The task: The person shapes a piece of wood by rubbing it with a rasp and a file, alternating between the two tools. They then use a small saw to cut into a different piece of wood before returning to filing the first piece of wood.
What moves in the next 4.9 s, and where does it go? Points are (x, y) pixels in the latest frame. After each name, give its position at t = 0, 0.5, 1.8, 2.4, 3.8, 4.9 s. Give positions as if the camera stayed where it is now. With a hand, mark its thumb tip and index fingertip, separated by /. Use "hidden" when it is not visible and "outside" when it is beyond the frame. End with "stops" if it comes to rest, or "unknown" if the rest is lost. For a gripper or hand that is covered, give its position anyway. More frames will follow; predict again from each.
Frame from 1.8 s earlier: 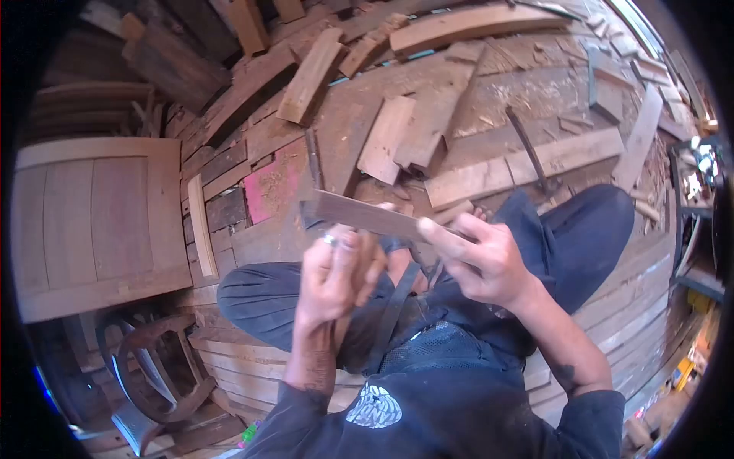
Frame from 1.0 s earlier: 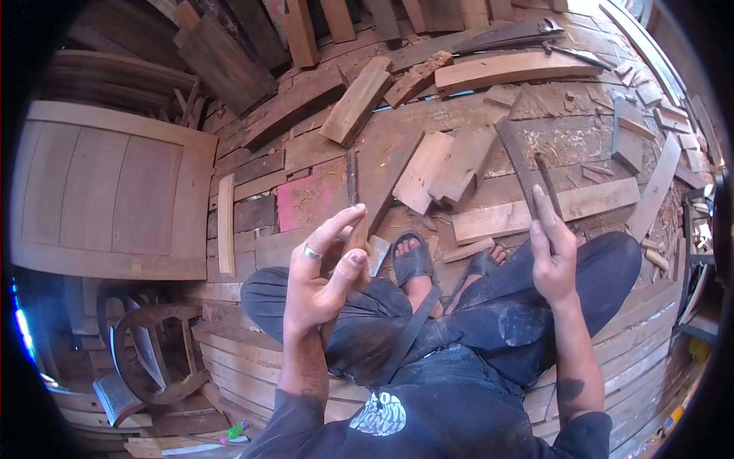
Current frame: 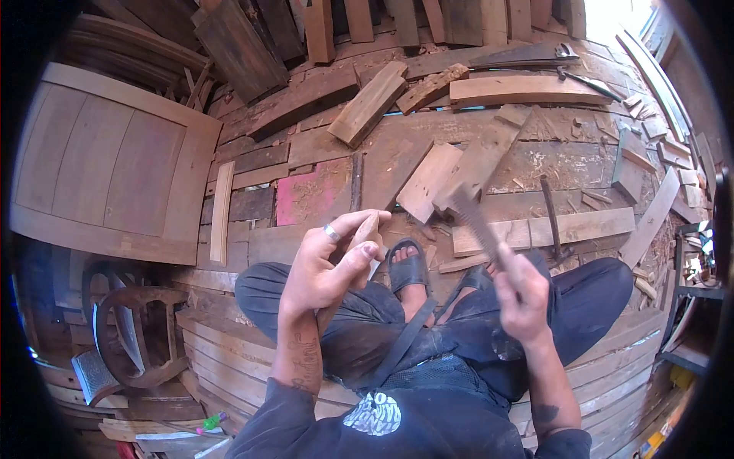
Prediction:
flat metal rasp: (484, 233) (391, 243) (396, 238) (459, 182) (406, 220) (453, 238)
pointed wooden stick: (362, 243) (370, 261) (409, 274) (380, 235) (409, 258) (398, 241)
left hand: (374, 247)/(383, 214) (387, 265)/(397, 227) (411, 272)/(427, 233) (393, 239)/(395, 226) (415, 257)/(411, 247) (414, 249)/(405, 237)
right hand: (498, 276)/(498, 243) (441, 283)/(420, 247) (439, 283)/(427, 246) (469, 236)/(474, 191) (442, 267)/(433, 228) (481, 276)/(475, 240)

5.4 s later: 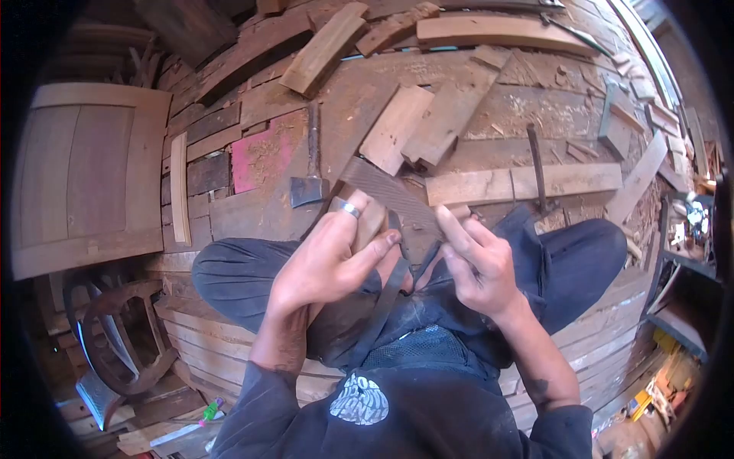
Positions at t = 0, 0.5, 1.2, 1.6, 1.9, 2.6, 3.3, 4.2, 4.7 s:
flat metal rasp: (406, 204) (426, 199) (380, 213) (349, 197) (340, 198) (388, 202) (384, 210) (377, 225) (402, 225)
pointed wooden stick: (368, 227) (312, 221) (300, 209) (328, 224) (349, 234) (341, 225) (309, 221) (345, 248) (349, 252)
left hand: (395, 244)/(379, 236) (341, 231)/(334, 200) (340, 222)/(330, 193) (354, 233)/(355, 224) (357, 241)/(362, 223) (358, 235)/(353, 220) (335, 232)/(336, 208) (390, 253)/(385, 213) (391, 277)/(391, 230)
right hand: (442, 249)/(434, 208) (465, 234)/(451, 199) (421, 244)/(410, 201) (400, 224)/(383, 184) (405, 233)/(392, 190) (418, 229)/(415, 194) (395, 228)/(405, 223) (396, 229)/(412, 217) (401, 228)/(412, 217)

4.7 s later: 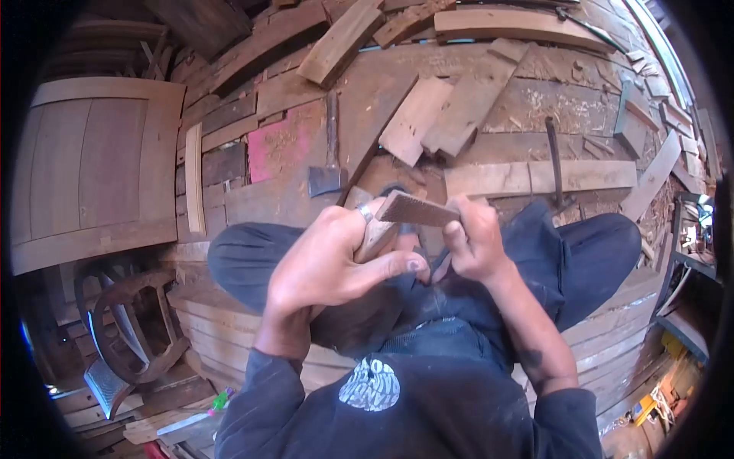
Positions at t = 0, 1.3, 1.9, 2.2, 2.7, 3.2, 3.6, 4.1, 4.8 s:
flat metal rasp: (427, 213) (401, 178) (421, 167) (426, 174) (448, 203) (425, 204) (456, 211) (458, 205) (450, 202)
pointed wooden stick: (374, 239) (378, 199) (413, 215) (415, 213) (411, 218) (439, 242) (412, 221) (436, 230) (453, 238)
left hand: (416, 264)/(417, 218) (402, 202)/(389, 193) (440, 225)/(435, 205) (433, 217)/(423, 201) (439, 217)/(441, 195) (449, 243)/(450, 235) (438, 222)/(439, 211) (447, 233)/(447, 224) (464, 239)/(461, 233)
right hand: (425, 216)/(437, 205) (423, 205)/(444, 203) (448, 189)/(465, 193) (454, 194)/(470, 200) (468, 214)/(483, 218) (455, 219)/(477, 224) (478, 227)/(498, 238) (486, 228)/(503, 230) (476, 227)/(499, 240)

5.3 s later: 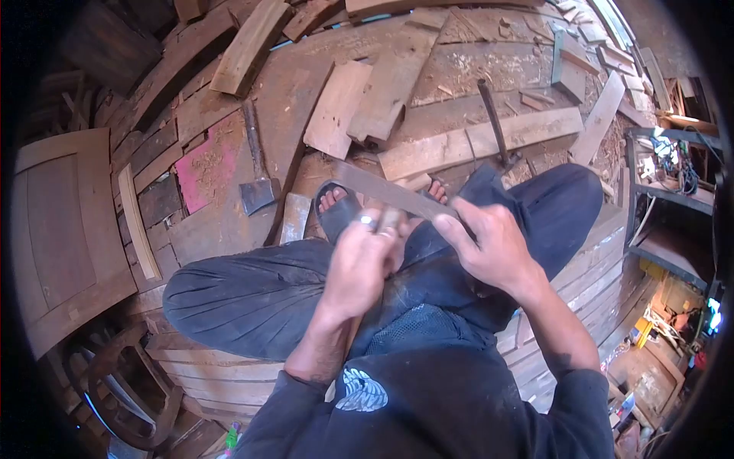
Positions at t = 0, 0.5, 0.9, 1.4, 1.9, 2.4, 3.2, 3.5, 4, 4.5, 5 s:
flat metal rasp: (404, 200) (398, 196) (375, 208) (371, 202) (376, 204) (377, 214) (385, 226) (421, 168) (381, 216) (372, 224) (386, 236)
pointed wooden stick: (388, 229) (378, 231) (373, 259) (375, 260) (388, 258) (385, 266) (389, 265) (350, 261) (371, 282) (382, 283) (388, 283)
left hand: (393, 232)/(402, 200) (379, 233)/(398, 211) (366, 247)/(388, 186) (366, 243)/(380, 188) (376, 246)/(400, 196) (374, 239)/(400, 184) (367, 237)/(396, 184) (344, 231)/(343, 174) (371, 244)/(387, 197) (364, 244)/(388, 203) (377, 245)/(394, 202)
right hand: (433, 218)/(460, 226) (432, 216)/(455, 224) (420, 216)/(439, 212) (416, 219)/(431, 217) (420, 218)/(434, 210) (417, 218)/(431, 207) (412, 229)/(422, 211) (433, 183)/(443, 192) (408, 218)/(422, 212) (408, 228)/(414, 217) (412, 229)/(420, 214)

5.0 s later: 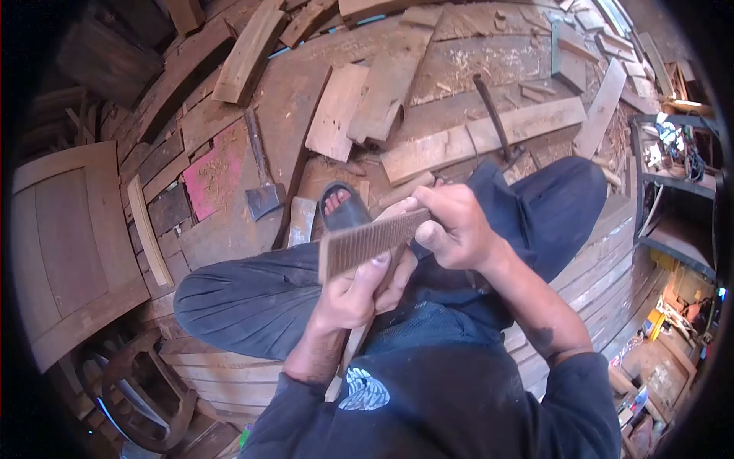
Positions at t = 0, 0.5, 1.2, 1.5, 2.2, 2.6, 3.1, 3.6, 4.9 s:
flat metal rasp: (381, 235) (385, 217) (369, 218) (475, 171) (522, 137) (460, 168) (370, 209) (461, 125) (340, 213)
pointed wooden stick: (383, 281) (347, 250) (382, 268) (349, 262) (343, 265) (344, 273) (353, 268) (344, 256) (353, 277)
left hand: (370, 245)/(388, 202) (367, 240)/(357, 181) (394, 244)/(401, 194) (349, 228)/(347, 169) (343, 229)/(350, 173) (343, 225)/(349, 181) (356, 235)/(368, 209) (339, 221)/(347, 185) (343, 227)/(365, 211)
right hand: (405, 227)/(415, 213) (406, 227)/(427, 218) (407, 218)/(418, 209) (483, 158)/(467, 177) (529, 148)/(494, 170) (467, 184)/(464, 200) (404, 217)/(419, 217) (464, 152)/(459, 176) (388, 206)/(403, 202)

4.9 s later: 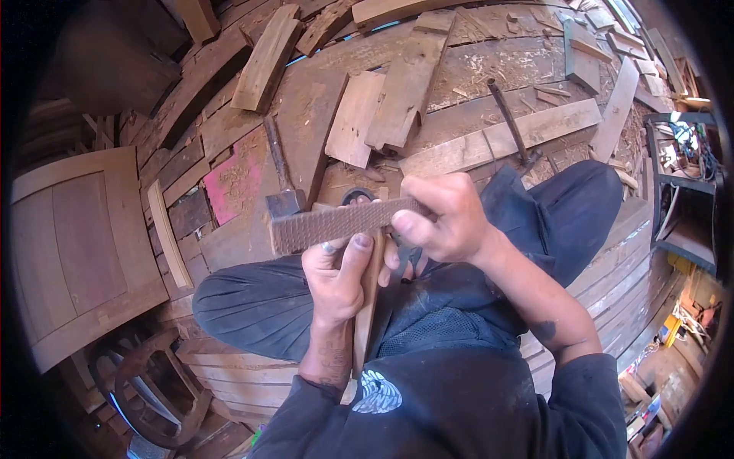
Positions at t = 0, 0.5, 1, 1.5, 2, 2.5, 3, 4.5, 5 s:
flat metal rasp: (358, 219) (345, 229) (348, 229) (351, 224) (369, 219) (389, 216) (404, 209) (394, 214) (386, 209)
pointed wooden stick: (369, 281) (365, 283) (364, 280) (361, 288) (363, 290) (364, 292) (361, 285) (362, 289) (356, 290)
left hand: (360, 233)/(382, 217) (350, 233)/(373, 208) (345, 235)/(365, 214) (360, 234)/(370, 215) (356, 238)/(370, 219) (353, 229)/(380, 220) (339, 219)/(367, 212) (349, 232)/(364, 196) (333, 233)/(349, 209)
right hand: (404, 213)/(419, 209) (389, 221)/(408, 210) (386, 209)/(403, 202) (394, 210)/(405, 194) (396, 213)/(409, 198) (415, 212)/(431, 204) (423, 212)/(443, 201) (412, 211)/(424, 203) (402, 207)/(416, 194)

